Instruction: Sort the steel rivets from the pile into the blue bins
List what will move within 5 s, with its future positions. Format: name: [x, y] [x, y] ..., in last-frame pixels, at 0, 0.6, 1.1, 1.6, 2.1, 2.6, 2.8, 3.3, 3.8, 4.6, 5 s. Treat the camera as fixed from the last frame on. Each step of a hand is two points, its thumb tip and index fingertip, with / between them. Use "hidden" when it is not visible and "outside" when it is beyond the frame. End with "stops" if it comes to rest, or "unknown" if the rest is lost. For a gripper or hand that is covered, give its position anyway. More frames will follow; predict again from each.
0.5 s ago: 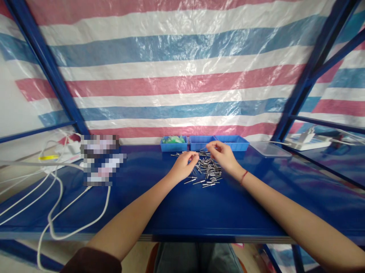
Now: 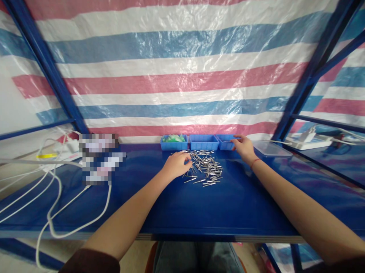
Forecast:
steel rivet: hidden hidden [197, 159] [198, 154] [197, 151] [214, 142] [229, 142] hidden hidden hidden hidden
steel rivet: hidden hidden hidden hidden hidden hidden hidden [192, 176] [193, 170] [198, 154] [199, 154]
left hand: [191, 162]/[191, 161] [193, 165]/[192, 165] [195, 160]/[196, 162] [197, 154]/[197, 154] [195, 152]/[195, 151] [197, 156]/[195, 155] [195, 167]/[188, 168] [186, 181]/[187, 182] [188, 174]/[189, 175] [198, 159]/[196, 154] [198, 153]/[198, 153]

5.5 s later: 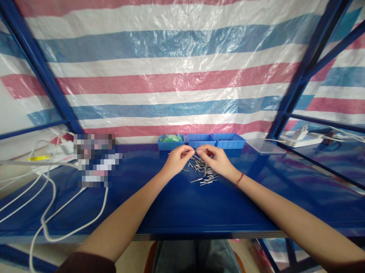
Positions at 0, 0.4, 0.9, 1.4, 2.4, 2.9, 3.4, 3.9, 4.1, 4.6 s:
steel rivet: [195, 152] [220, 140] [223, 140] hidden hidden hidden hidden hidden hidden hidden
steel rivet: hidden hidden hidden [193, 153] [196, 150] [222, 140] hidden hidden hidden hidden
left hand: [194, 152]/[194, 152] [190, 161]/[188, 160] [186, 170]/[186, 171] [192, 152]/[192, 153] [192, 151]/[193, 151] [191, 162]/[192, 161] [187, 163]/[187, 166] [197, 153]/[195, 156] [196, 151]/[197, 155] [197, 152]/[199, 155]
right hand: [198, 153]/[196, 154] [223, 134]/[222, 141] [229, 138]/[231, 138] [196, 158]/[194, 160] [198, 151]/[199, 151] [223, 135]/[222, 141] [220, 142]/[217, 143] [195, 154]/[192, 152] stops

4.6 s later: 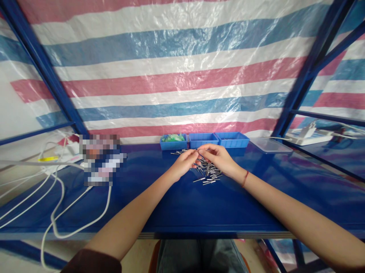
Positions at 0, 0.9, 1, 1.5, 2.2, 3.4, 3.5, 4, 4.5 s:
steel rivet: [198, 152] [214, 140] [225, 139] [227, 139] hidden hidden hidden hidden hidden
steel rivet: hidden hidden hidden hidden [197, 155] [199, 152] [199, 151] [199, 150] [203, 142]
left hand: [199, 152]/[201, 155] [205, 162]/[203, 156] [209, 173]/[207, 168] [208, 180]/[207, 180] [198, 158]/[198, 160] [199, 154]/[201, 156] [199, 153]/[201, 156] stops
right hand: [199, 152]/[196, 152] [218, 138]/[217, 144] [228, 137]/[228, 141] [233, 137]/[231, 138] [198, 158]/[197, 158] [200, 152]/[198, 151] [200, 151]/[198, 152] [201, 151]/[198, 151] [209, 144]/[208, 149]

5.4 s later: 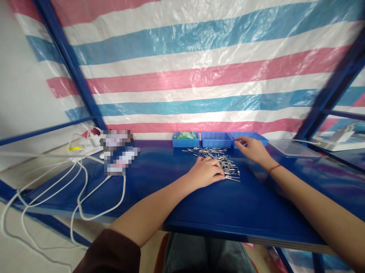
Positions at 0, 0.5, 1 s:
left hand: [226, 179]/[224, 178] [214, 154]/[216, 157] [215, 150]/[212, 149]
right hand: [236, 143]/[234, 142] [216, 153]/[212, 152] [214, 155]/[214, 157]

